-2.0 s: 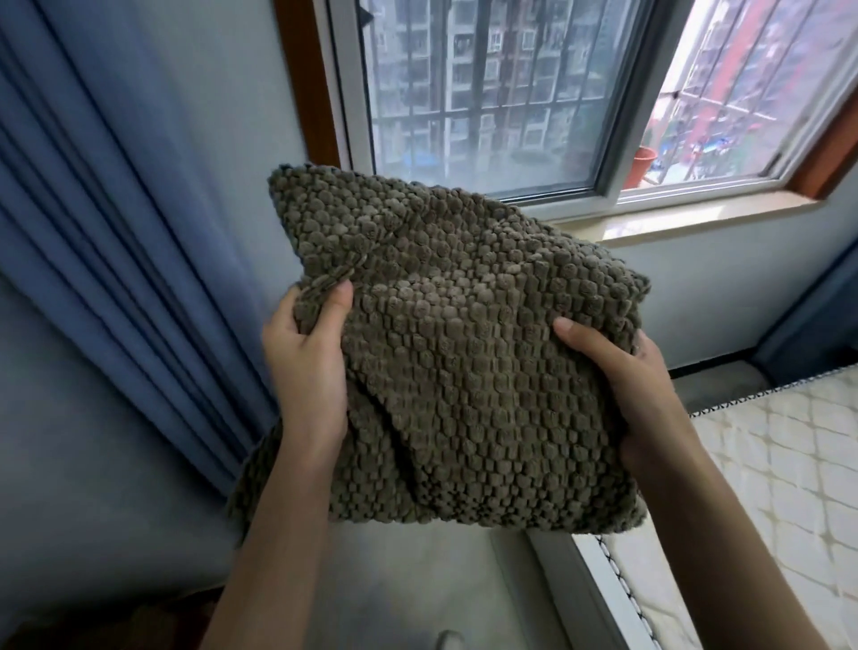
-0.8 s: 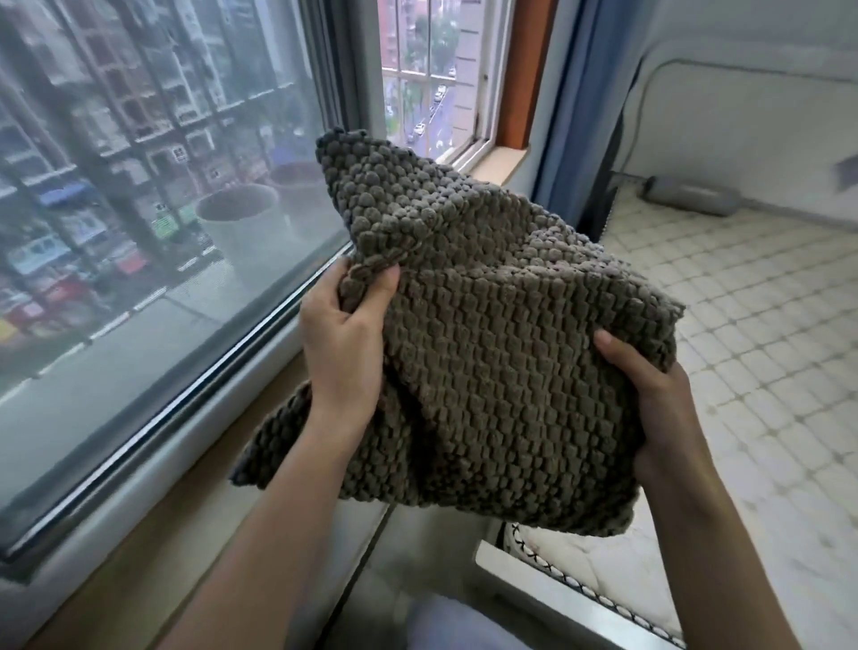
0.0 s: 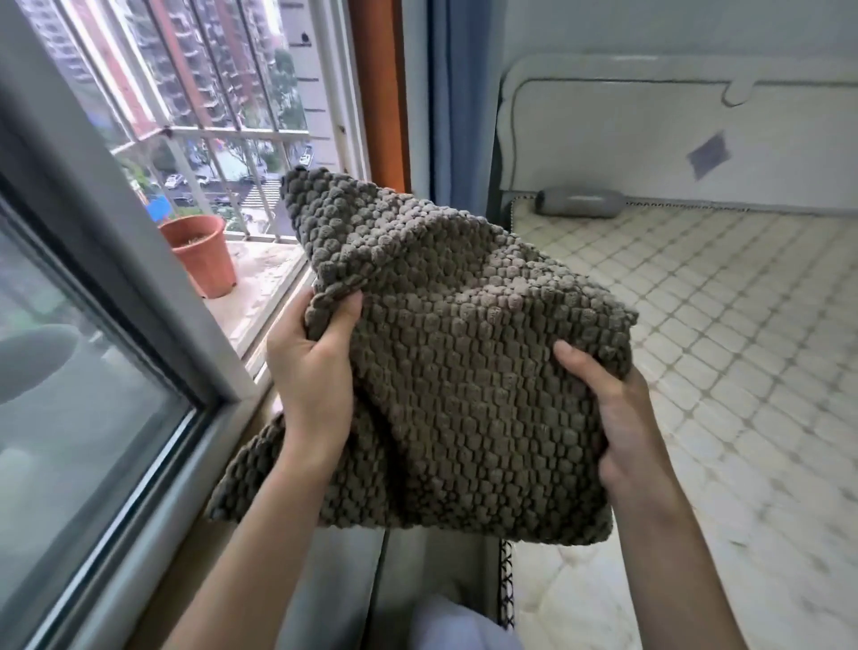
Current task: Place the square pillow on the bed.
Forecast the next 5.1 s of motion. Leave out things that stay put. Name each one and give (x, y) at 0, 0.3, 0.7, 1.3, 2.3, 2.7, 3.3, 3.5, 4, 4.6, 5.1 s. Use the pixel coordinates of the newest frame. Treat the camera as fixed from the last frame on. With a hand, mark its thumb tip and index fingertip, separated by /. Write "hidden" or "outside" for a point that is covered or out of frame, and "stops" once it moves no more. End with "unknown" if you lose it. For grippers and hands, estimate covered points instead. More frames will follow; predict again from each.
olive woven square pillow: (456, 373) (474, 295) (480, 267) (473, 223) (511, 150) (521, 144) (559, 148) (567, 162) (568, 219) (577, 243) (576, 260)
left hand: (360, 285)/(366, 284) (394, 198)/(399, 190) (409, 176)/(408, 170) (414, 141)/(417, 137) (476, 85)/(478, 80) (491, 81)/(489, 86) (536, 88)/(535, 93) (546, 106)/(545, 109) (553, 165)/(544, 171) (564, 195)/(557, 202) (566, 218)/(562, 220)
right hand: (550, 345)/(554, 326) (548, 242)/(557, 232) (534, 194)/(546, 188) (498, 141)/(523, 158) (536, 85)/(546, 88) (539, 83)/(547, 87) (582, 91)/(589, 96) (591, 104)/(598, 111) (596, 168)/(603, 173) (607, 199)/(614, 199) (617, 217)/(625, 222)

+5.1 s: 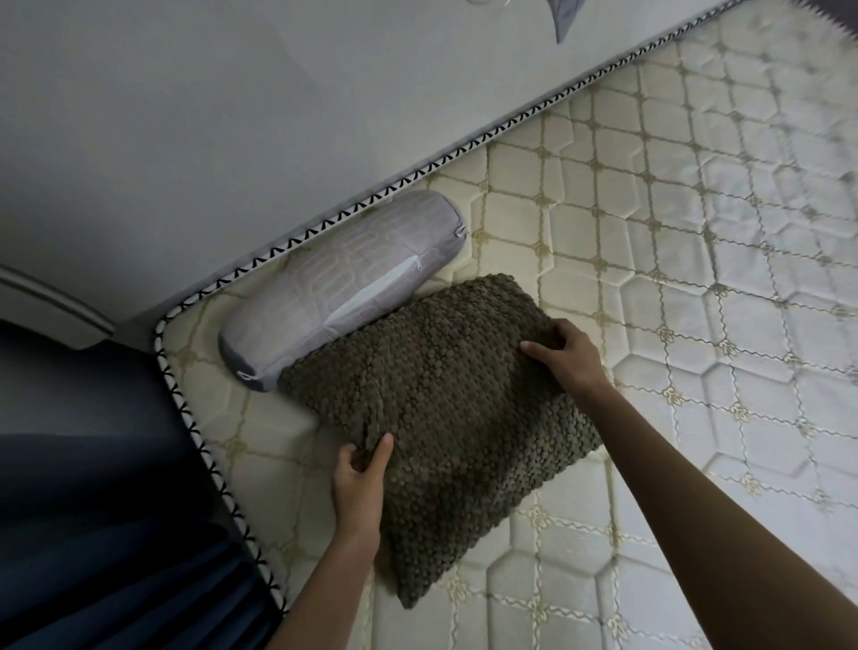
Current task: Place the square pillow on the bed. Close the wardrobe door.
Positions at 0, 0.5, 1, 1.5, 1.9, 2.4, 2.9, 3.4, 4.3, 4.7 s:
left hand: (388, 440)/(379, 441) (436, 434)/(415, 398) (405, 412)/(384, 379) (428, 426)/(422, 385) (440, 415)/(434, 380) (453, 309)/(477, 325) unknown
right hand: (519, 344)/(537, 328) (470, 362)/(479, 321) (483, 366)/(499, 328) (485, 386)/(502, 349) (487, 374)/(498, 356) (687, 378)/(620, 383) unknown

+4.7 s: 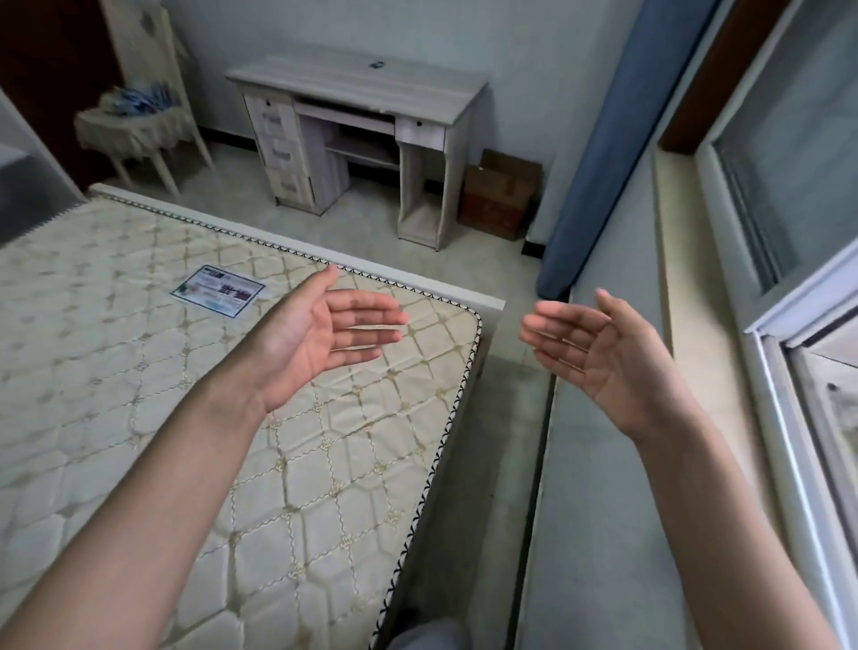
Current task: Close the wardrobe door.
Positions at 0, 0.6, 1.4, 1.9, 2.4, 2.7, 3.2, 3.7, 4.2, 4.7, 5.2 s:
left hand: (344, 267)/(403, 309) (475, 157)/(504, 193) (533, 99)/(553, 121) (551, 70)/(566, 87) (528, 42)/(544, 53) (497, 42)/(512, 49) (448, 34)/(465, 36) (417, 25)/(426, 32) (325, 12)/(338, 16) (242, 2)/(258, 4) outside
right hand: (593, 292)/(537, 309) (633, 186)/(589, 196) (642, 111)/(610, 123) (644, 77)/(618, 84) (606, 46)/(586, 52) (570, 41)/(553, 47) (501, 23)/(491, 30) (457, 16)/(449, 26) outside/(363, 9) outside/(290, 3) outside

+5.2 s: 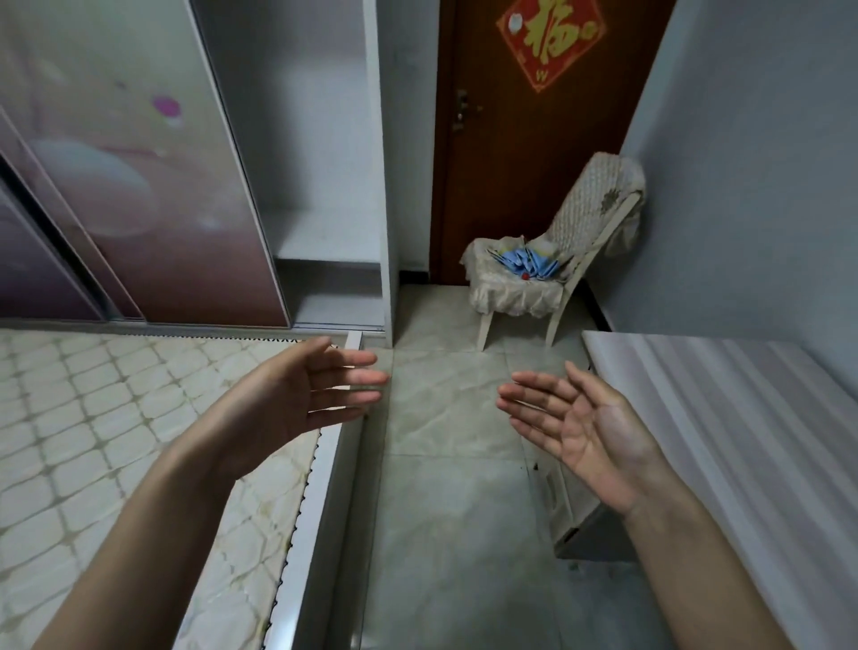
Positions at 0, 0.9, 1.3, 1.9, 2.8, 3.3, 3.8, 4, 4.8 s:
pink patterned sliding wardrobe door: (127, 154) (127, 154) (127, 154) (127, 154) (127, 154) (127, 154) (127, 154) (127, 154) (135, 138)
left hand: (331, 338)/(374, 359) (299, 170)/(325, 183) (310, 153)/(330, 162) (315, 135)/(333, 143) (252, 113)/(269, 117) (239, 107)/(251, 113) (223, 109)/(233, 108) (210, 107)/(218, 103) (228, 111)/(221, 112)
right hand: (556, 359)/(508, 375) (423, 176)/(393, 184) (415, 154)/(389, 159) (395, 129)/(378, 134) (317, 102)/(307, 110) (285, 93)/(276, 99) (263, 85)/(255, 94) (248, 80)/(241, 89) (218, 91)/(218, 98)

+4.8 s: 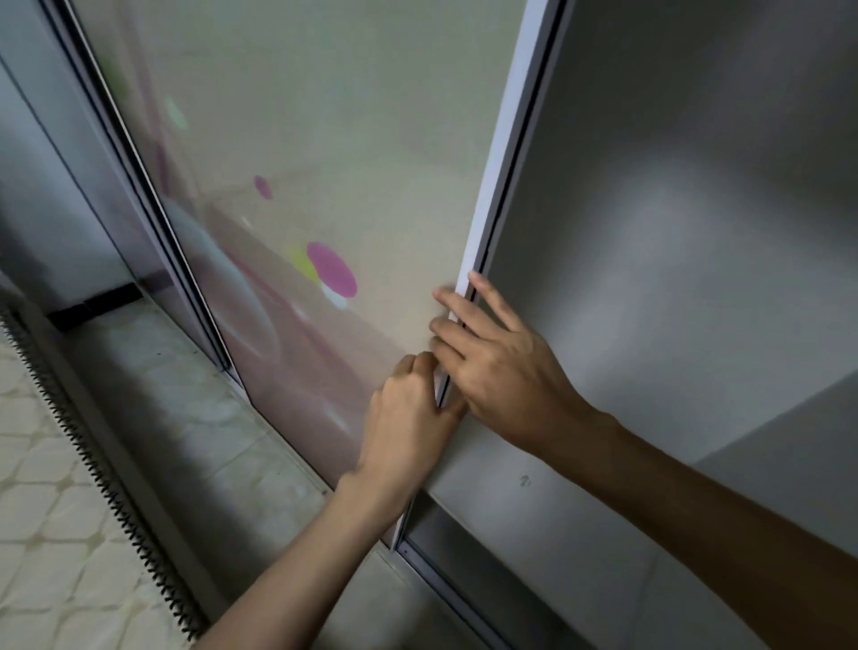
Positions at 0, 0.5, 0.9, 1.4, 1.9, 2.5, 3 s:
pink patterned sliding wardrobe door: (308, 228) (301, 235) (317, 243) (370, 274) (454, 304) (561, 341) (585, 358)
left hand: (453, 384)/(436, 364) (446, 376)/(445, 383) (488, 405)/(488, 411) (618, 503)/(613, 501) (795, 642)/(789, 640) outside outside
right hand: (456, 343)/(447, 343) (464, 352)/(457, 353) (516, 394)/(505, 386) (670, 513)/(649, 493) outside outside outside

